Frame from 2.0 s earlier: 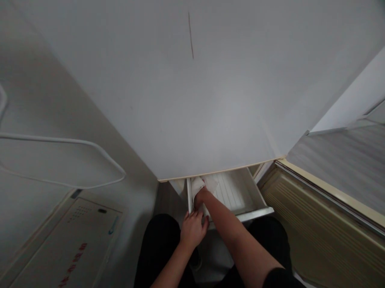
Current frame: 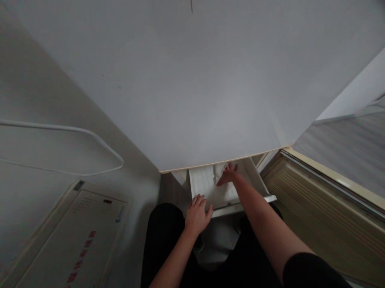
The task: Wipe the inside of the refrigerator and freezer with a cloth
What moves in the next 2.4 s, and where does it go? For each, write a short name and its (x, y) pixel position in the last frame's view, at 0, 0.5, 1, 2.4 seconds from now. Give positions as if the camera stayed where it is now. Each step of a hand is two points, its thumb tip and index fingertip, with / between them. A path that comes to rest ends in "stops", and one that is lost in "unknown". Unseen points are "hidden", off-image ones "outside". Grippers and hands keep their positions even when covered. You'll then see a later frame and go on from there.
white cleaning cloth: (226, 178) (230, 177) (202, 179) (205, 183)
left hand: (210, 206)/(208, 205) (211, 206)/(209, 205) (210, 206)/(208, 201) (216, 217)/(215, 212)
right hand: (217, 186)/(223, 170) (222, 197)/(230, 178) (201, 194)/(198, 183) (207, 204)/(203, 181)

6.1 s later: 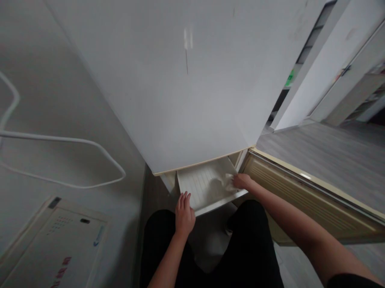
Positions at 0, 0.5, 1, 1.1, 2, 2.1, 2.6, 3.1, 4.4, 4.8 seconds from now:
white cleaning cloth: (230, 183) (225, 171) (223, 170) (227, 176) (191, 203) (179, 202) (180, 183) (191, 203) hidden (231, 164)
left hand: (188, 208)/(191, 194) (187, 209)/(189, 194) (189, 207)/(188, 195) (190, 206)/(190, 195) (189, 223)/(183, 209) (186, 222)/(179, 212) (185, 232)/(177, 220) (184, 213)/(179, 205) (201, 214)/(192, 200) (199, 214)/(193, 201)
right hand: (234, 179)/(234, 179) (223, 174)/(218, 169) (225, 170)/(220, 165) (231, 179)/(226, 173) (192, 196)/(188, 195) (177, 203)/(177, 200) (172, 200)/(175, 192) (202, 221)/(190, 207) unknown

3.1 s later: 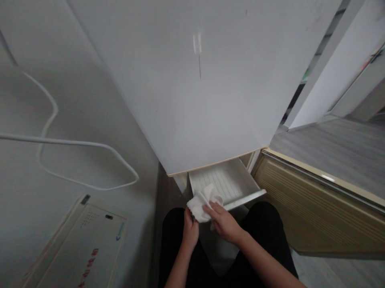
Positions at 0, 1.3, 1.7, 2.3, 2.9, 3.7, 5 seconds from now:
white cleaning cloth: (203, 203) hidden (242, 165) (240, 168) (241, 197) (249, 198) (254, 194)
left hand: (196, 213)/(192, 205) (213, 215)/(204, 200) (211, 214)/(205, 202) (212, 216)/(205, 203) (210, 213)/(205, 202) (204, 220)/(196, 218) (210, 222)/(215, 217)

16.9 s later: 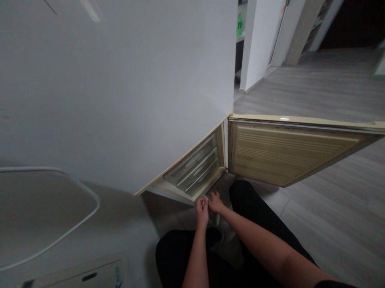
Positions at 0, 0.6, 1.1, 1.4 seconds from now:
right hand: (208, 200)/(209, 195) (207, 201)/(205, 201) stops

